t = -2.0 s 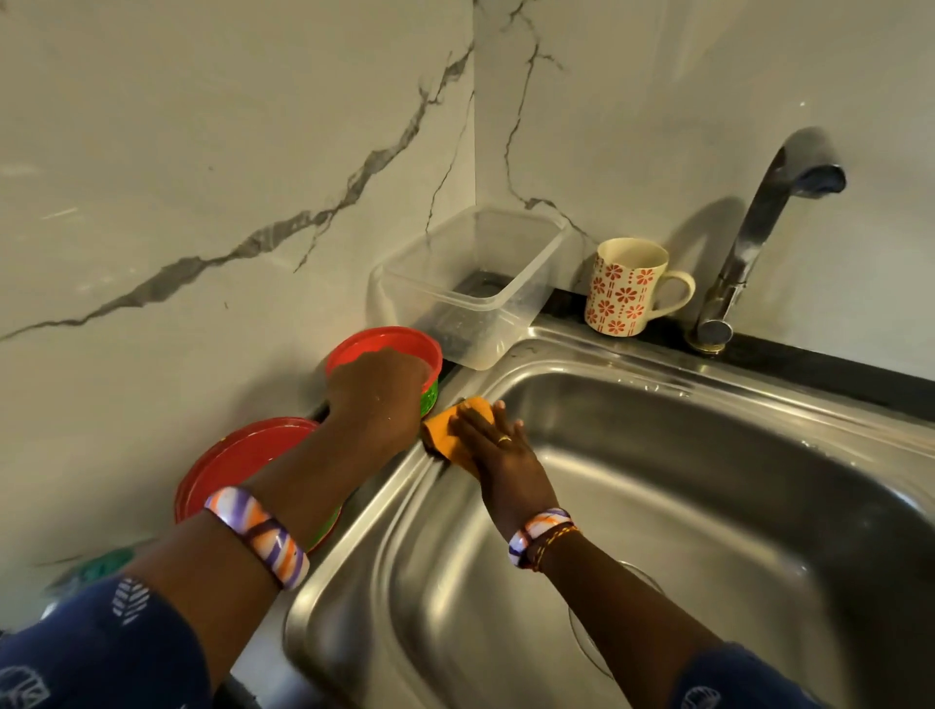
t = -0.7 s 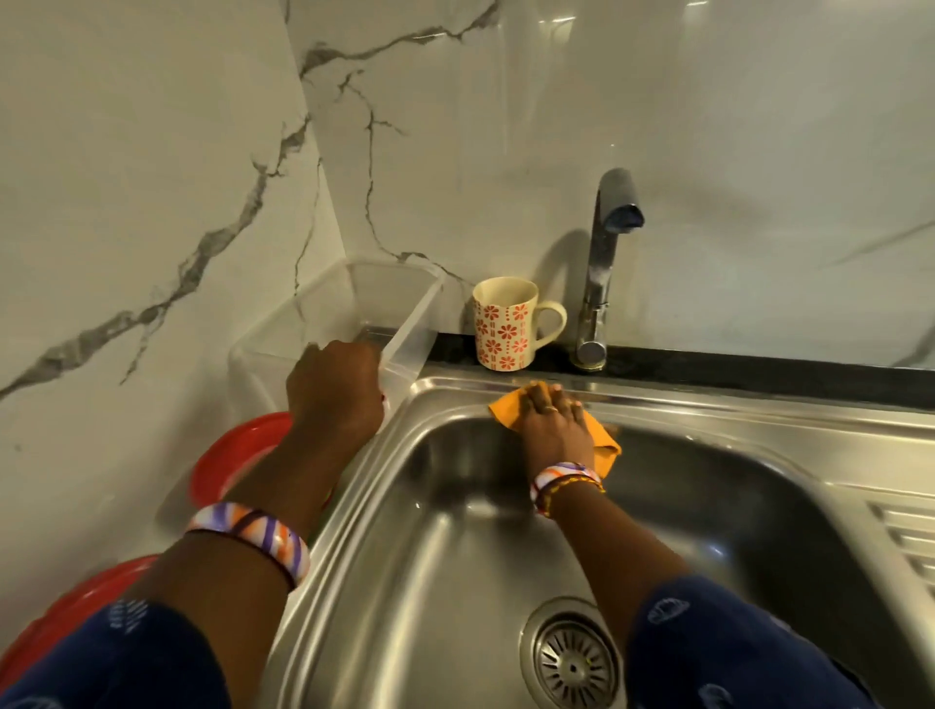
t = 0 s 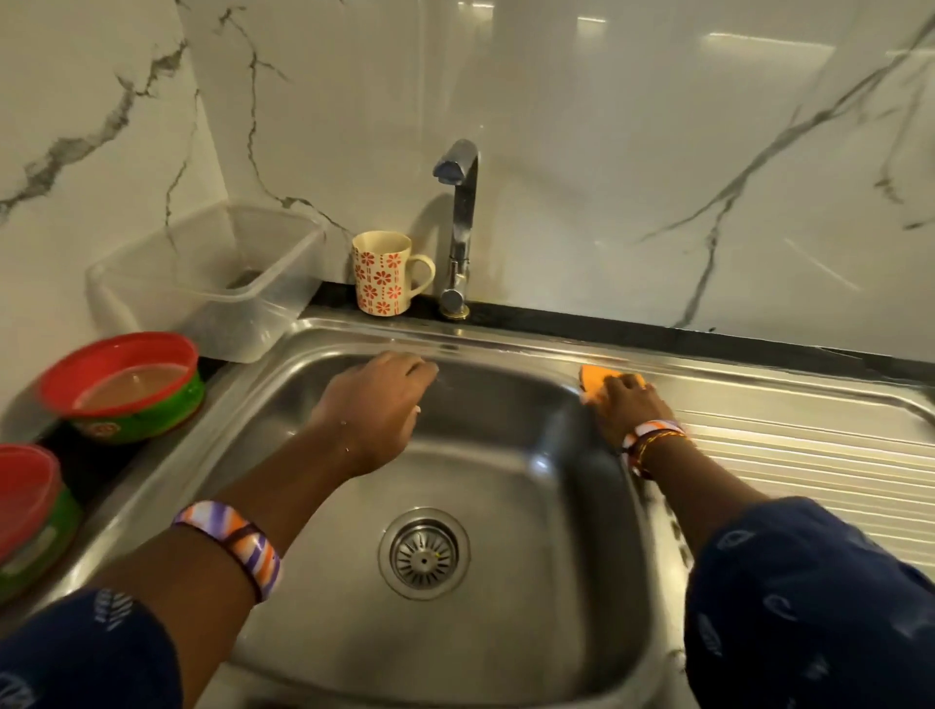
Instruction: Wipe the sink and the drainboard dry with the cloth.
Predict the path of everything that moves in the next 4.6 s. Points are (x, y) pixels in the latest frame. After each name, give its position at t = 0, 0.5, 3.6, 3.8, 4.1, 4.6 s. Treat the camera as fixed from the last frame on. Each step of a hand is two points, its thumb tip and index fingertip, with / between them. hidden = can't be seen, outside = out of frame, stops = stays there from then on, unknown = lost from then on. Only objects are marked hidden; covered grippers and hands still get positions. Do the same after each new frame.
orange cloth: (603, 384) (632, 564) hidden (435, 699) (273, 655) (243, 532)
left hand: (425, 394)/(440, 344) (476, 544)/(485, 514) (138, 666)/(147, 619) (113, 633)/(120, 574) (183, 511)/(212, 456) (196, 457)/(215, 402)
right hand: (590, 403)/(607, 389) (595, 599)/(615, 575) unknown

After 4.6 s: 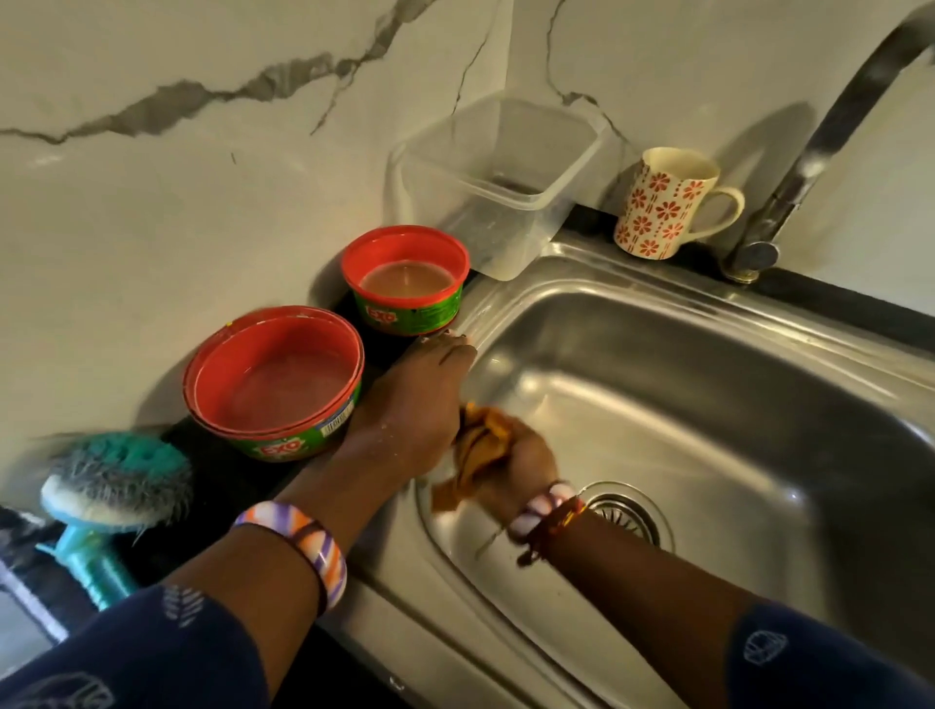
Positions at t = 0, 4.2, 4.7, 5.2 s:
orange cloth: (473, 453) hidden hidden (546, 403)

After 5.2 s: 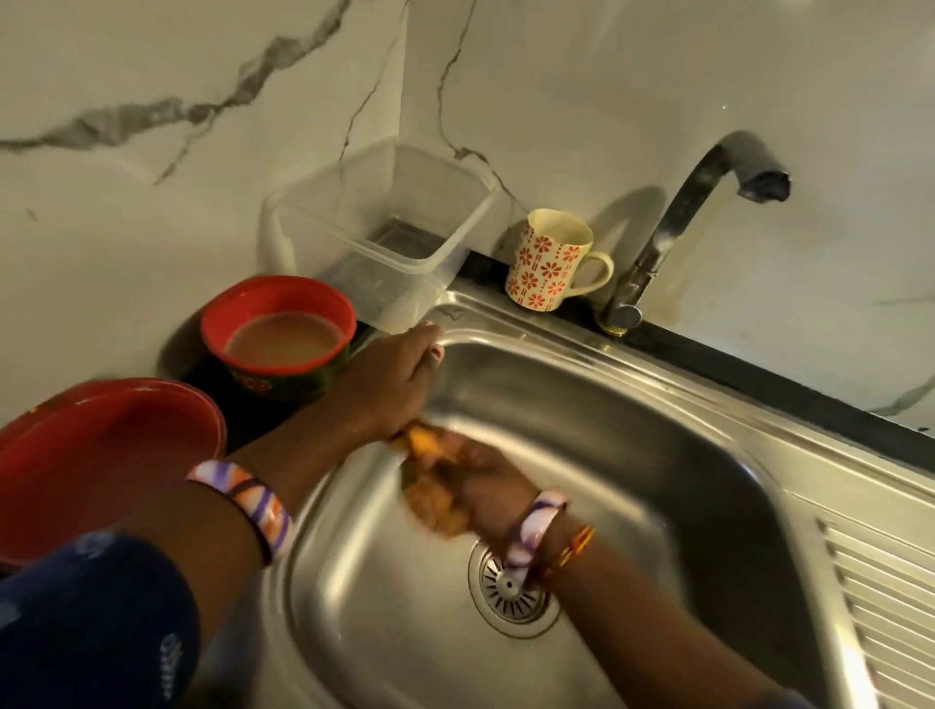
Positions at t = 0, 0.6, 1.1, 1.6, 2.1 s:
orange cloth: (432, 479) (472, 310) (448, 349) (431, 382) (492, 375)
left hand: (446, 349)/(444, 333) (425, 354)/(418, 315) (423, 350)/(419, 310) (423, 348)/(425, 315) (425, 348)/(426, 317)
right hand: (431, 430)/(400, 417) (431, 318)/(437, 295) (413, 386)/(414, 350) (411, 377)/(411, 374) (494, 377)/(507, 343)

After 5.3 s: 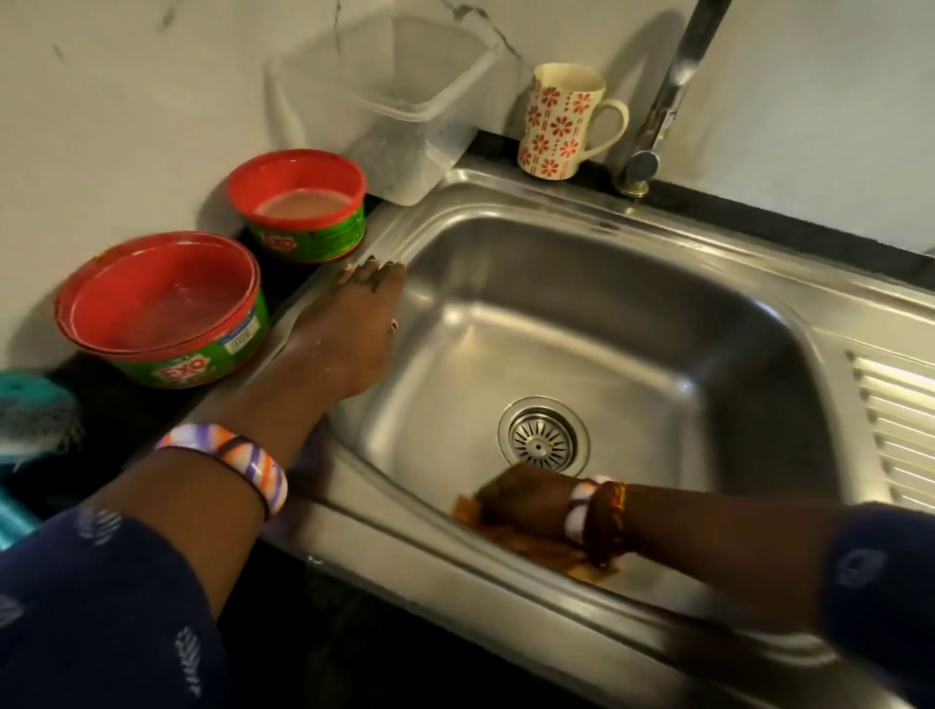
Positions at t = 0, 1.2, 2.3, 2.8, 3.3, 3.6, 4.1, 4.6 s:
orange cloth: (523, 541) (429, 257) (547, 346) (488, 377) (407, 419) (482, 345) (534, 437) (557, 374)
left hand: (388, 309)/(396, 247) (365, 291)/(387, 233) (373, 306)/(401, 253) (376, 313)/(400, 270) (379, 312)/(416, 252) (373, 312)/(410, 251) stops
right hand: (445, 491)/(438, 513) (422, 251)/(445, 223) (520, 366)/(528, 353) unknown

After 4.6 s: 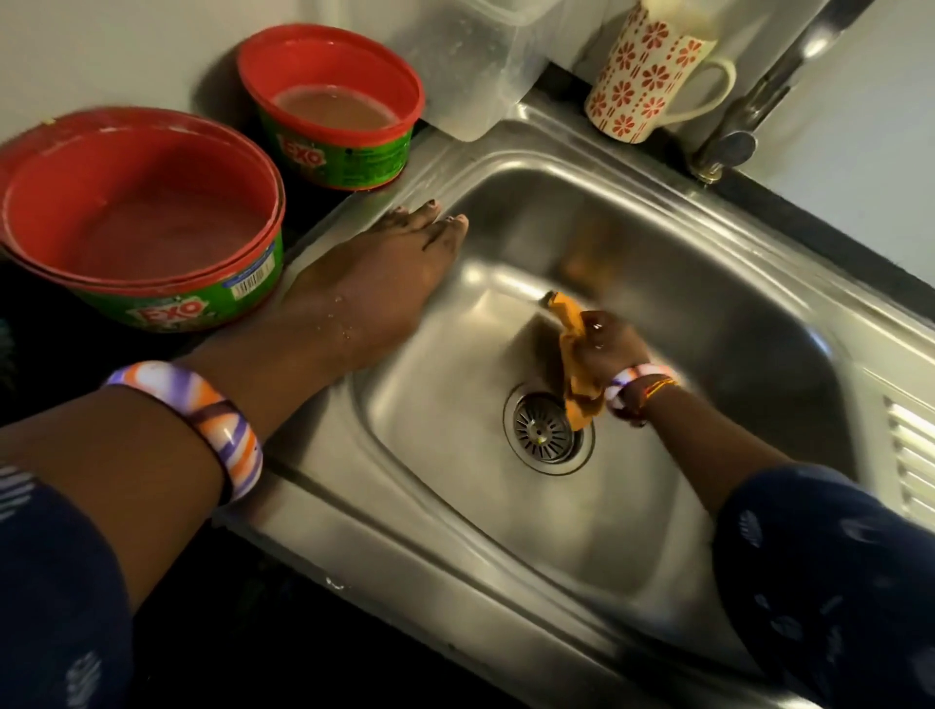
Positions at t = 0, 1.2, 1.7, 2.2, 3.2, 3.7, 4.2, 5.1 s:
orange cloth: (574, 360) (655, 431) (520, 383) (408, 343) (372, 414) (655, 612) outside outside
left hand: (407, 260)/(462, 190) (391, 255)/(435, 209) (401, 277)/(426, 228) (419, 265)/(424, 208) (351, 456)/(332, 484) outside outside outside/(931, 321)
right hand: (549, 348)/(558, 331) (658, 390)/(654, 378) unknown

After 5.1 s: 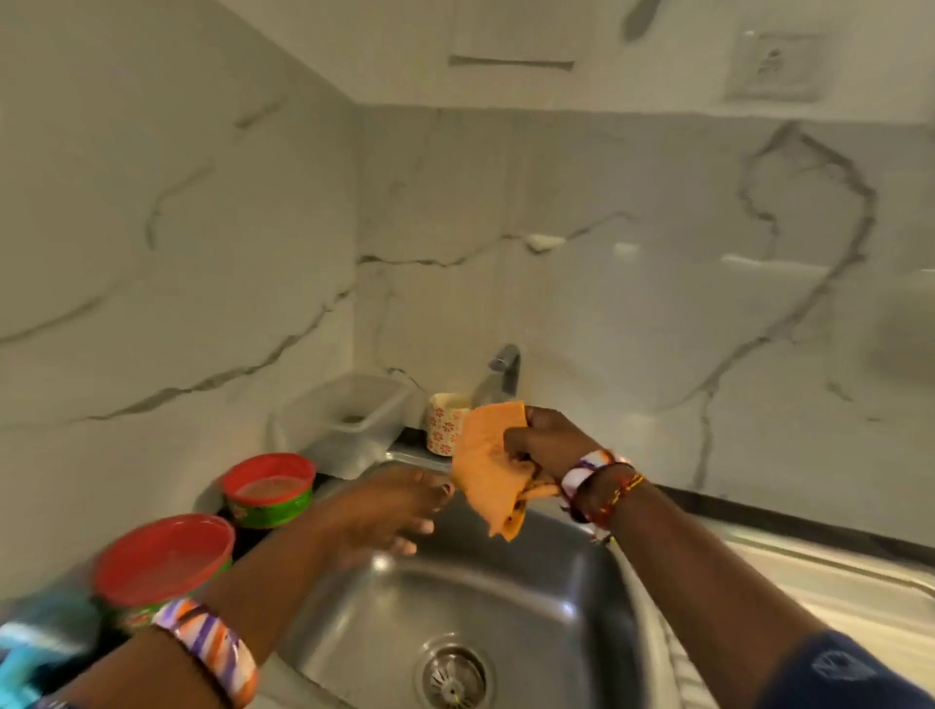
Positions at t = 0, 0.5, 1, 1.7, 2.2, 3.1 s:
orange cloth: (494, 465) (326, 408) (343, 421) (343, 436) stops
teal scrub brush: (37, 643) hidden hidden hidden (62, 668) (181, 529)
left hand: (451, 491)/(453, 496) (300, 397)/(300, 401) (356, 357)/(354, 367) (309, 395)/(293, 413) (91, 696)/outside (126, 599)/(108, 565)
right hand: (499, 449)/(490, 437) (331, 373)/(328, 381) (352, 357)/(353, 362) (343, 376)/(327, 388) (199, 632)/(181, 645) (377, 621)/(352, 629)

